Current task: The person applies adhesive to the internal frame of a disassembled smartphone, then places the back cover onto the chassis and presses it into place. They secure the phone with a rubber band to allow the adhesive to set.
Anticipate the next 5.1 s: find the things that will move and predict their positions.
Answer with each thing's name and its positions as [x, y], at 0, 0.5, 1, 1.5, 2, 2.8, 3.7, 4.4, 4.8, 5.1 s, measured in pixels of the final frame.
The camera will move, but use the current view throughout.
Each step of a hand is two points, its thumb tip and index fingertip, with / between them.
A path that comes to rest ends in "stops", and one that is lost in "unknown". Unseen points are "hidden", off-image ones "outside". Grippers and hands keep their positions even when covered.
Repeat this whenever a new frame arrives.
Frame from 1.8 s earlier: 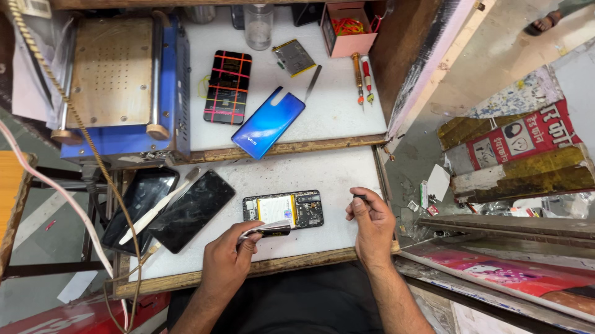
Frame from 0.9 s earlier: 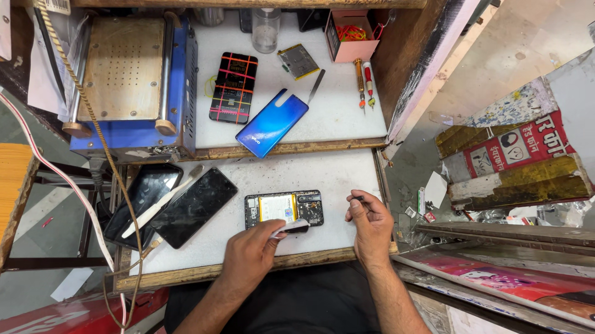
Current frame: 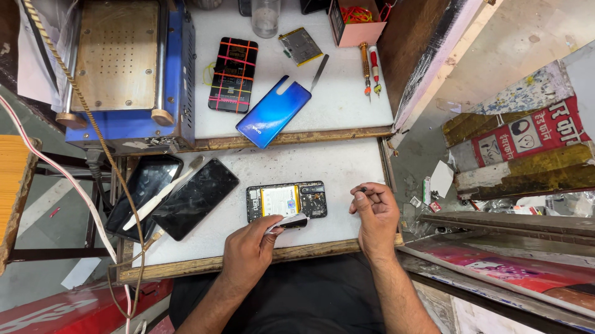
black and yellow glue tube: [290, 221] [297, 221] [282, 222] [265, 226] [252, 229] [227, 235] [218, 225] [253, 228] stops
small black glue cap: [361, 189] [361, 190] [359, 189] [357, 188] [357, 192] [358, 191] [358, 190] [303, 219] [299, 223] [299, 224]
left hand: [279, 229]/[278, 216] [286, 228]/[286, 215] [272, 230]/[271, 217] [254, 234]/[252, 221] [239, 238]/[238, 225] [216, 242]/[211, 231] [208, 235]/[202, 223] [232, 223]/[240, 217] stops

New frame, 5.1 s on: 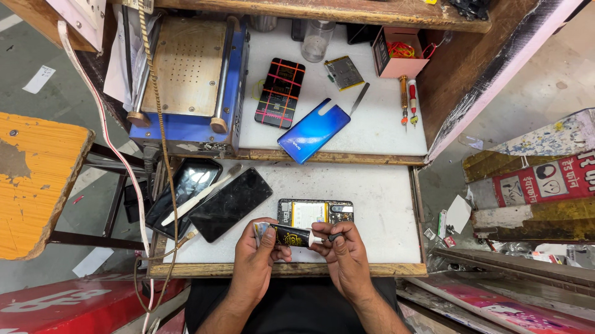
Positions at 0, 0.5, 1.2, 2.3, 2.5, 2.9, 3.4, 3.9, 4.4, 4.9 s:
black and yellow glue tube: [290, 236] [291, 235] [291, 236] [295, 239] [294, 244] [286, 241] [291, 243] [382, 113] [389, 97] [397, 108]
small black glue cap: [335, 237] [336, 235] [334, 236] hidden hidden hidden hidden hidden hidden [410, 137]
blue phone back cover: [313, 130] [313, 130] [313, 130] [313, 130] [313, 130] [313, 130] [313, 130] [313, 130] [313, 130] [325, 123]
left hand: [270, 229]/[278, 225] [270, 229]/[278, 225] [271, 229]/[279, 226] [282, 242]/[284, 233] [281, 246]/[281, 236] [273, 242]/[275, 231] [278, 243]/[273, 226] [275, 240]/[279, 225] [292, 221]/[290, 208] [315, 158]/[301, 136]
right hand: [339, 236]/[332, 233] [340, 237]/[335, 233] [339, 237]/[333, 233] [332, 239]/[330, 234] [329, 240]/[320, 238] [322, 246]/[310, 240] [302, 254]/[303, 235] [384, 140]/[398, 110] [393, 126]/[403, 100] [373, 151]/[371, 162]

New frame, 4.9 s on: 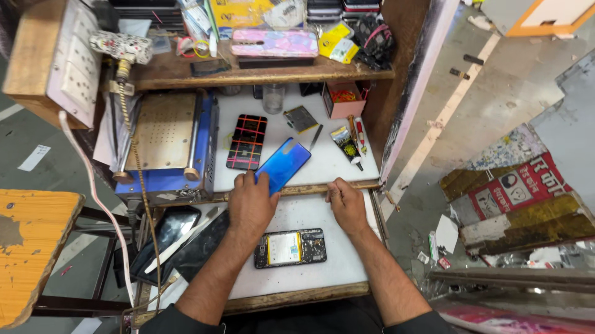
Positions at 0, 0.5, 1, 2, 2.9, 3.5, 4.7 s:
smartphone chassis: [290, 249] [290, 249] [290, 249] [292, 252] [293, 251] [289, 253] [295, 268]
blue phone back cover: [283, 165] [279, 235] [293, 249] [290, 247] [294, 248] [285, 250] [290, 269]
left hand: [279, 196]/[264, 179] [263, 272]/[257, 242] [270, 273]/[272, 248] [280, 273]/[282, 248] [310, 266]/[302, 234] [302, 270]/[299, 250] [282, 275]/[273, 248]
right hand: [330, 184]/[331, 194] [334, 187]/[333, 184] [322, 196]/[320, 193] [311, 240]/[303, 223] [321, 243]/[320, 234] [307, 243]/[308, 235] [306, 273]/[306, 248]

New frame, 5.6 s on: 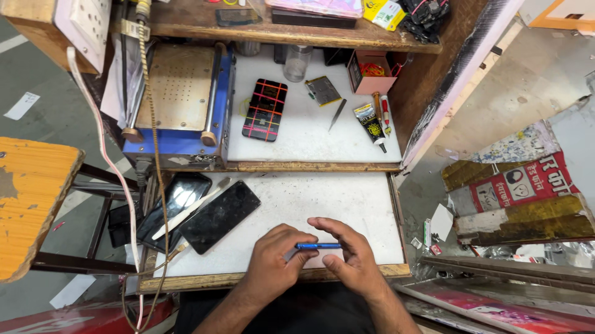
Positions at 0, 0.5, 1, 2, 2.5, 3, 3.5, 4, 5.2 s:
smartphone chassis: [316, 246] [317, 271] [322, 271] [334, 219] [325, 218] [326, 218] [327, 212] [322, 215] [314, 228]
blue phone back cover: [316, 247] [317, 272] [322, 273] [334, 221] [325, 218] [326, 218] [327, 212] [322, 215] [312, 230]
left hand: [314, 252]/[312, 241] [309, 271]/[307, 259] [307, 269]/[306, 255] [326, 236]/[312, 230] [317, 228]/[313, 226] [316, 227]/[311, 223] [216, 186]/[208, 180] [194, 166]/[184, 163] [275, 234]/[275, 218]
right hand: [322, 257]/[317, 225] [311, 284]/[299, 265] [321, 284]/[306, 267] [357, 210]/[346, 198] [334, 200]/[319, 190] [335, 204]/[321, 193] [333, 199]/[319, 185] [321, 213]/[305, 191] [306, 237]/[289, 216]

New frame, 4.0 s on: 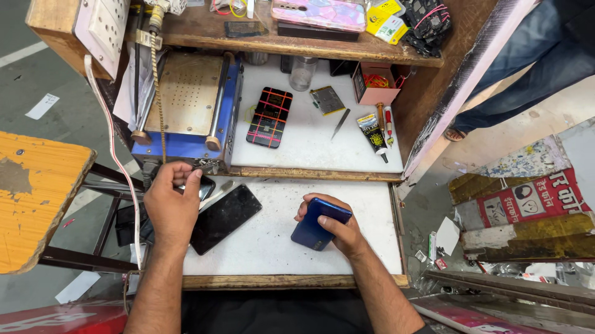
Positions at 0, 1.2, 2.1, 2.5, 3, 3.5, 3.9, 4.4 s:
smartphone chassis: [321, 224] [312, 236] [306, 253] [306, 259] [307, 255] [310, 254] [314, 255] [316, 254]
blue phone back cover: [321, 224] [310, 238] [305, 255] [306, 260] [307, 256] [310, 255] [314, 256] [316, 255]
left hand: [198, 171]/[188, 168] [272, 241]/[273, 225] [267, 243]/[270, 240] [292, 260]/[293, 250] [293, 256]/[289, 250] [291, 257]/[294, 252] [299, 254]/[297, 252] [297, 254]/[295, 252]
right hand: [320, 222]/[305, 200] [304, 245]/[288, 224] [298, 258]/[279, 238] [291, 260]/[281, 249] [291, 256]/[279, 245] [296, 260]/[284, 248] [301, 259]/[295, 256] [300, 259]/[291, 254]

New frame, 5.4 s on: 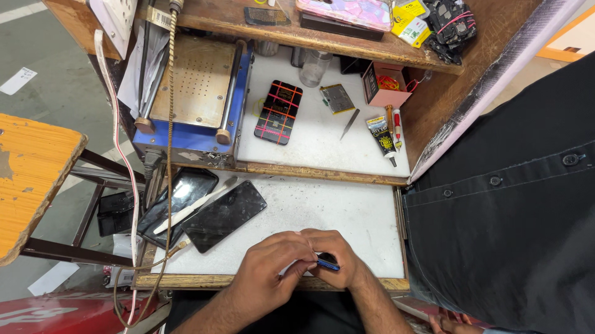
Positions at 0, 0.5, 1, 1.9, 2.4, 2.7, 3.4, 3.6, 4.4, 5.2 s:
smartphone chassis: [325, 263] [327, 249] [324, 228] [306, 225] [300, 219] [304, 218] [292, 213] [295, 217] [307, 274] [318, 230]
blue phone back cover: [325, 264] [327, 250] [322, 230] [306, 225] [300, 219] [304, 218] [292, 213] [295, 217] [307, 274] [318, 231]
yellow rubber band: hidden hidden hidden hidden hidden [295, 96] [331, 142] [319, 193] [324, 231] [341, 218]
yellow rubber band: hidden hidden hidden hidden hidden [293, 102] [317, 129] stops
left hand: [316, 264]/[313, 258] [317, 251]/[318, 247] [219, 158]/[204, 156] [304, 223]/[306, 220] [299, 214]/[305, 211] [302, 212]/[307, 212] [288, 208]/[294, 200] [292, 211]/[297, 202] [306, 272]/[317, 262] [300, 240]/[298, 227]
right hand: [306, 267]/[295, 256] [309, 253]/[304, 248] [320, 231]/[307, 211] [280, 113]/[277, 106] [267, 99]/[265, 93] [301, 93]/[301, 89] [336, 141]/[337, 141] [317, 189]/[314, 186] [358, 217]/[341, 226] [411, 198]/[365, 185]

